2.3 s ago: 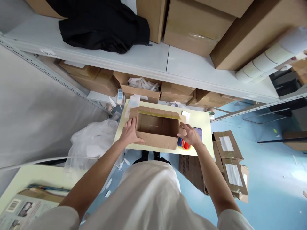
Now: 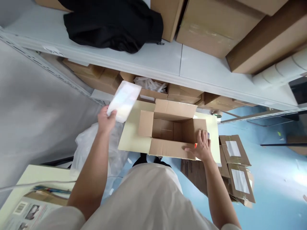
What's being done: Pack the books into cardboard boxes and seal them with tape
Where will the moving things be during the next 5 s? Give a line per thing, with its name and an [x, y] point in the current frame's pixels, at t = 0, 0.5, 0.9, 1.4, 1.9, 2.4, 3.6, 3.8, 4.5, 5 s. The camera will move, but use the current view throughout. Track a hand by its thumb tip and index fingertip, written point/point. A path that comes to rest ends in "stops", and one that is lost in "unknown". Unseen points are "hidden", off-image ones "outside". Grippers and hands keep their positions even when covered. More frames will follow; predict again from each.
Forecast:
small brown cardboard box: [173, 130] [174, 131] [172, 131] [170, 132] [168, 129] [171, 126] [171, 135] [172, 134] [174, 134] [172, 142]
white plastic-wrapped book: [124, 101] [178, 128] [169, 133] [169, 133] [169, 133] hidden hidden hidden hidden hidden
blue and orange tape dispenser: [196, 146] [196, 146] [196, 146] [196, 146] [196, 146] [196, 146] [196, 146] [196, 146] [192, 142] [187, 141]
left hand: [117, 111]/[115, 107] [167, 125]/[168, 118] unknown
right hand: [185, 144]/[197, 129] [184, 147]/[198, 130] [194, 143]/[207, 133] [193, 147]/[190, 138] [185, 149]/[183, 133] [186, 136]/[196, 127] [187, 139]/[187, 130] [186, 133]/[187, 125] [185, 147]/[186, 147] unknown

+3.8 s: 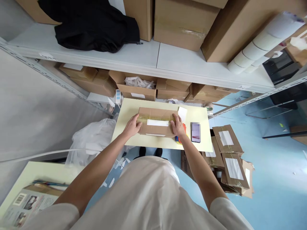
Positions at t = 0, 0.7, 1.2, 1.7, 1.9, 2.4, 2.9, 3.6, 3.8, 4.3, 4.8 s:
small brown cardboard box: [157, 123] [158, 123] [154, 129] [147, 134] [147, 134] [147, 134] [145, 131] [155, 126] [158, 125] [157, 121] [159, 121]
blue and orange tape dispenser: [180, 134] [181, 132] [173, 130] [160, 126] [157, 126] [166, 125] [166, 126] [175, 126] [188, 129] [177, 124] [183, 129]
left hand: [141, 122]/[139, 112] [153, 135]/[150, 119] [151, 141]/[149, 125] [146, 119]/[151, 121] [149, 120]/[148, 125] [130, 118]/[130, 121] [134, 123]/[136, 121] [146, 142]/[149, 116] [145, 141]/[147, 116] [169, 142]/[166, 118] [167, 142]/[169, 126]
right hand: [172, 122]/[173, 115] [174, 138]/[177, 138] unknown

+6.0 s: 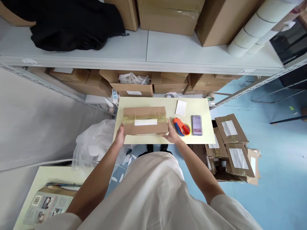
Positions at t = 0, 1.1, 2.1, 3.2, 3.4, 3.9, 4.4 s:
small brown cardboard box: [145, 121] [148, 122] [150, 114] [164, 118] [164, 118] [165, 119] [157, 116]
blue and orange tape dispenser: [181, 127] [181, 127] [182, 127] [175, 140] [173, 141] [167, 142] [165, 137]
left hand: [121, 126]/[129, 120] [127, 129]/[131, 123] [163, 110]/[159, 103] [162, 115]/[160, 113] [161, 116]/[159, 114] [160, 121]/[164, 114] [151, 117]/[149, 111]
right hand: [161, 136]/[168, 118] [175, 130]/[171, 124] [177, 132]/[180, 130] [176, 136]/[171, 141] [173, 138]/[168, 143] [167, 140]/[162, 147] [166, 135]/[161, 135]

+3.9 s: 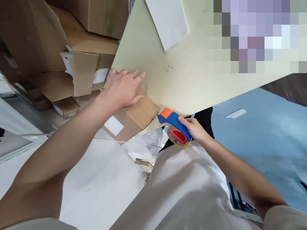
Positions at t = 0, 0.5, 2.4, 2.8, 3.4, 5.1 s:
small brown cardboard box: [124, 115] [120, 115] [118, 114] [118, 115] [125, 113] [110, 104]
blue and orange tape dispenser: [175, 127] [167, 122] [162, 87] [173, 90] [157, 89] [150, 71]
left hand: [145, 98]/[145, 75] [127, 106]/[122, 93] [129, 111]/[98, 88] [138, 107]/[111, 78] [117, 103]/[90, 91] [130, 90]/[96, 63]
right hand: [178, 116]/[176, 127] [171, 109]/[165, 113] [174, 101]/[164, 80] [190, 111]/[180, 88] [165, 102]/[160, 81] [145, 74]/[143, 62]

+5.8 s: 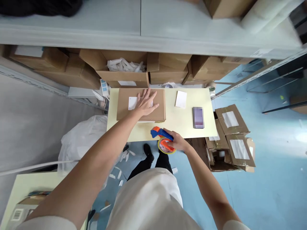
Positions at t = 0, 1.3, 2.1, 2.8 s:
small brown cardboard box: [141, 105] [153, 113] [150, 118] [147, 117]
blue and orange tape dispenser: [164, 140] [188, 16] stops
left hand: [158, 105]/[155, 92] [142, 119]/[138, 111] [129, 114]/[126, 112] [135, 117]/[125, 103]
right hand: [167, 143]/[162, 129] [186, 71]/[189, 49] [177, 112]/[177, 113] [168, 116]/[170, 107]

